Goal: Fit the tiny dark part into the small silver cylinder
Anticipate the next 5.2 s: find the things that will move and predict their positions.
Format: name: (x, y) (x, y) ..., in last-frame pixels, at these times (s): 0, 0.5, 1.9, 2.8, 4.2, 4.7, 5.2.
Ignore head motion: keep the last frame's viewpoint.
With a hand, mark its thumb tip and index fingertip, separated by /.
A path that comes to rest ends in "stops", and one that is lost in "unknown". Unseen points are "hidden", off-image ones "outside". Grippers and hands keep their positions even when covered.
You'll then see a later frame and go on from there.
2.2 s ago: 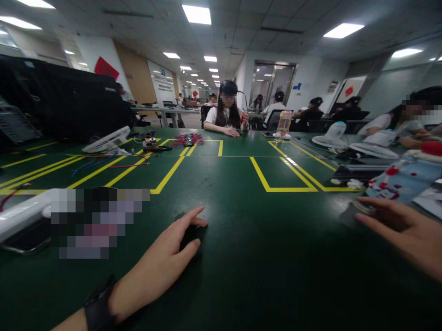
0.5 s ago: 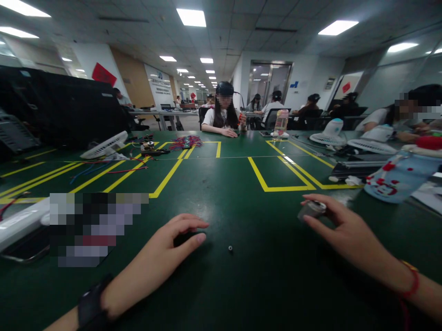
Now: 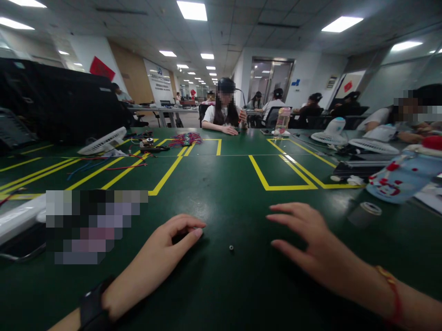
small silver cylinder: (365, 214) (365, 214) (352, 212) (252, 237) (372, 218) stops
left hand: (203, 229)/(208, 227) (204, 230)/(209, 232) (204, 233)/(209, 236) (233, 237)/(239, 237) (199, 235)/(204, 233) (200, 238)/(206, 238) (200, 240)/(206, 238)
right hand: (280, 242)/(271, 216) (348, 200)/(343, 199) (345, 220)/(344, 200) (252, 254)/(244, 229) (299, 213)/(295, 208) unknown

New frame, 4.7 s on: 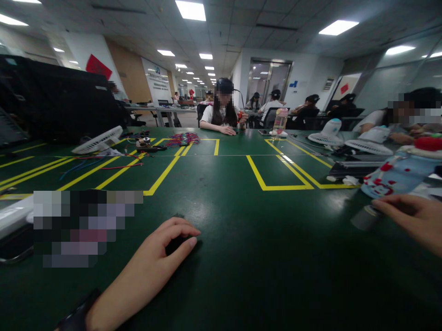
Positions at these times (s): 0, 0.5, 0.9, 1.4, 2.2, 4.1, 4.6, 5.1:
small silver cylinder: (365, 218) (365, 218) (305, 218) (245, 243) (316, 221) (358, 224) (358, 224) (333, 217)
tiny dark part: hidden hidden hidden (245, 234) (229, 250) hidden hidden hidden
left hand: (196, 237)/(202, 238) (196, 239)/(202, 238) (197, 238)/(203, 238) (238, 235)/(243, 231) (198, 243)/(208, 224) (195, 247)/(206, 237) stops

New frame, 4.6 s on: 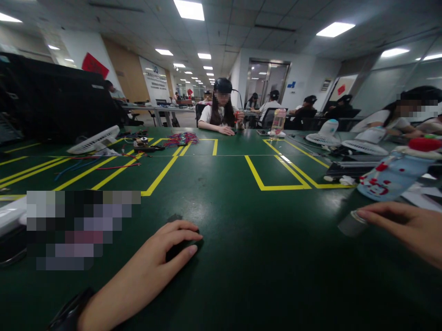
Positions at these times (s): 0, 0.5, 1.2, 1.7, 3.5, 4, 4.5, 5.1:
small silver cylinder: (353, 223) (330, 217) (240, 237) (252, 236) (356, 226) (350, 219) (240, 237) (246, 239)
left hand: (195, 248)/(205, 237) (195, 246)/(205, 238) (240, 229)/(247, 230) (219, 243)/(227, 233) (193, 239)/(201, 233) (194, 239)/(201, 235) (211, 234)/(218, 226) (224, 249)/(234, 241)

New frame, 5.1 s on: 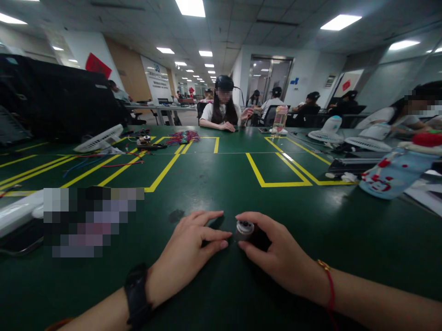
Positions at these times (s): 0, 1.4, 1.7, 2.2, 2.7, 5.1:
small silver cylinder: (244, 232) (358, 218) (358, 218) (309, 215) (241, 232) (353, 216)
left hand: (224, 243)/(234, 235) (196, 238)/(203, 223) (196, 239)/(204, 224) (196, 239)/(204, 224) (238, 227)/(244, 225) (198, 236)/(206, 220)
right hand: (248, 243)/(240, 217) (374, 203)/(373, 206) (373, 210)/(368, 208) (316, 222)/(311, 202) (243, 249)/(244, 218) unknown

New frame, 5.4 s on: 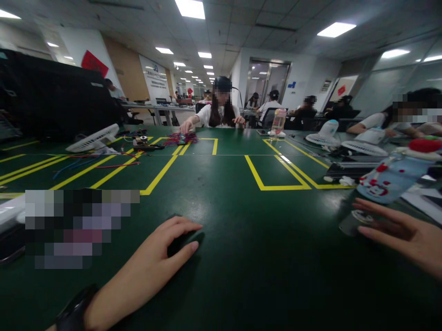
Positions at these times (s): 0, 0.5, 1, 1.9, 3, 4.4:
small silver cylinder: (356, 222) (237, 242) (238, 239) (345, 222) (345, 222) (238, 237)
tiny dark part: hidden hidden hidden (220, 244) hidden (239, 230)
left hand: (197, 241)/(205, 227) (199, 239)/(206, 227) (229, 229)/(235, 232) (191, 237)/(197, 231) (192, 242)/(198, 236) (210, 235)/(220, 226)
right hand: (365, 219)/(358, 205) (242, 254)/(230, 224) (242, 256)/(236, 222) (331, 231)/(338, 201) (360, 216)/(356, 212) (240, 259)/(236, 218)

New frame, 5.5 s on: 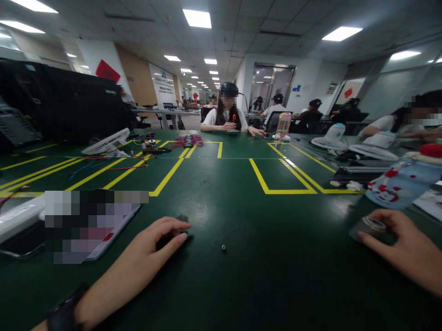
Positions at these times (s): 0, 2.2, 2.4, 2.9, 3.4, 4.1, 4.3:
small silver cylinder: (367, 229) hidden (294, 228) (244, 238) (249, 241) (364, 228) (364, 228)
tiny dark part: (224, 248) hidden hidden hidden (236, 251) (232, 249) (232, 249)
left hand: (186, 236)/(192, 225) (190, 238)/(197, 231) (190, 239)/(197, 231) (240, 234)/(245, 229) (235, 251)/(238, 248) (191, 238)/(196, 236) (191, 239)/(195, 238)

